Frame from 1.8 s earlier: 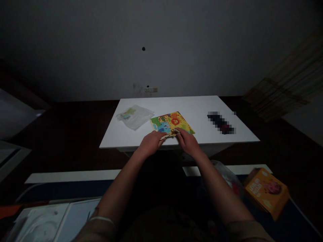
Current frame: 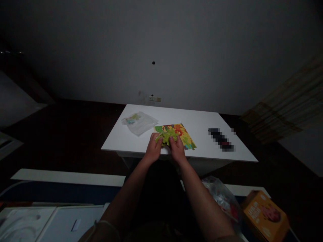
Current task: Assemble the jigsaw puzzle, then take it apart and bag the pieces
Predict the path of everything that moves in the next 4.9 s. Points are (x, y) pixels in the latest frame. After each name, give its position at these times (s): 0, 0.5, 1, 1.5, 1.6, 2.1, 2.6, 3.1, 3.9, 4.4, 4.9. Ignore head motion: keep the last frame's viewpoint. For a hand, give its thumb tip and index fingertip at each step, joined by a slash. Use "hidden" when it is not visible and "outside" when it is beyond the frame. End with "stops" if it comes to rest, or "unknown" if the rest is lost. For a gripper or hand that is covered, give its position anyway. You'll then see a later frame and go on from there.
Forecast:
small stack of puzzle pieces: (166, 136) (159, 138) hidden hidden hidden hidden hidden hidden hidden hidden hidden
thick stack of puzzle pieces: hidden hidden hidden hidden hidden hidden hidden hidden hidden (172, 153) (186, 144)
left hand: (161, 138)/(163, 138) (143, 129)/(148, 126) (144, 121)/(149, 114) (161, 146)/(165, 140) (168, 152)/(169, 141) (171, 155)/(173, 149) (166, 152)/(168, 144) (164, 150)/(168, 143) (160, 154)/(165, 146) (164, 148)/(167, 142) (168, 157)/(169, 144)
right hand: (169, 140)/(165, 132) (161, 133)/(166, 131) (145, 115)/(144, 118) (172, 147)/(170, 141) (172, 153)/(169, 145) (175, 157)/(171, 147) (176, 156)/(172, 151) (182, 147)/(177, 143) (170, 153)/(167, 145) (175, 156)/(169, 152) (188, 147)/(185, 141)

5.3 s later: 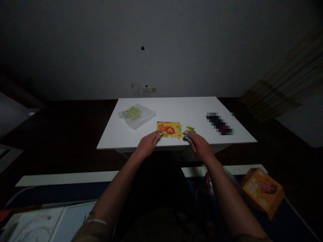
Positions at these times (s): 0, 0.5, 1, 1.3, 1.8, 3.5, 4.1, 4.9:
colorful animal jigsaw puzzle: (170, 130) (170, 130) (170, 130) (170, 130) (170, 130) (170, 130) (155, 129) (169, 136)
thick stack of puzzle pieces: (187, 137) (192, 140) (187, 136) (188, 142) (166, 127) (135, 108) hidden hidden
left hand: (161, 138)/(163, 132) (167, 135)/(169, 129) (165, 134)/(168, 129) (159, 129)/(162, 125) (156, 127)/(161, 121) unknown
right hand: (191, 142)/(186, 134) (196, 145)/(190, 138) (190, 141)/(185, 133) (195, 148)/(187, 141) (167, 129)/(166, 125) (141, 112)/(142, 109) (167, 121)/(162, 118) (174, 146)/(169, 139)

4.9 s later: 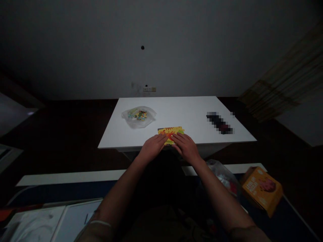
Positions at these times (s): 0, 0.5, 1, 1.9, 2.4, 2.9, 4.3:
colorful animal jigsaw puzzle: (171, 134) (171, 131) (174, 131) (174, 136) (172, 138) (175, 141) (139, 124)
left hand: (166, 145)/(169, 138) (166, 138)/(167, 135) (170, 134)/(171, 130) (166, 146)/(168, 138) (165, 139)/(167, 134) (173, 147)/(173, 137) (137, 122)/(138, 116)
right hand: (175, 145)/(170, 137) (176, 137)/(171, 134) (184, 135)/(178, 129) (187, 141)/(181, 136) (176, 145)/(173, 135) (183, 143)/(177, 138) (149, 126)/(150, 121)

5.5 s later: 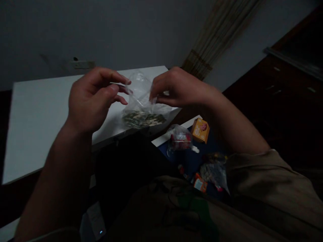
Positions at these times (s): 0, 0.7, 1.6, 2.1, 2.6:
clear plastic puzzle bag: (143, 108) (208, 158) (190, 160) stops
orange cardboard box: (209, 132) (209, 132) (205, 125) (214, 120) (224, 113)
left hand: (102, 91)/(122, 81) (133, 124)/(134, 119) (131, 121)/(131, 119) (128, 119)/(131, 118) (124, 121)/(128, 119)
right hand: (166, 73)/(165, 86) (209, 149)/(207, 150) (205, 136)/(203, 137) unknown

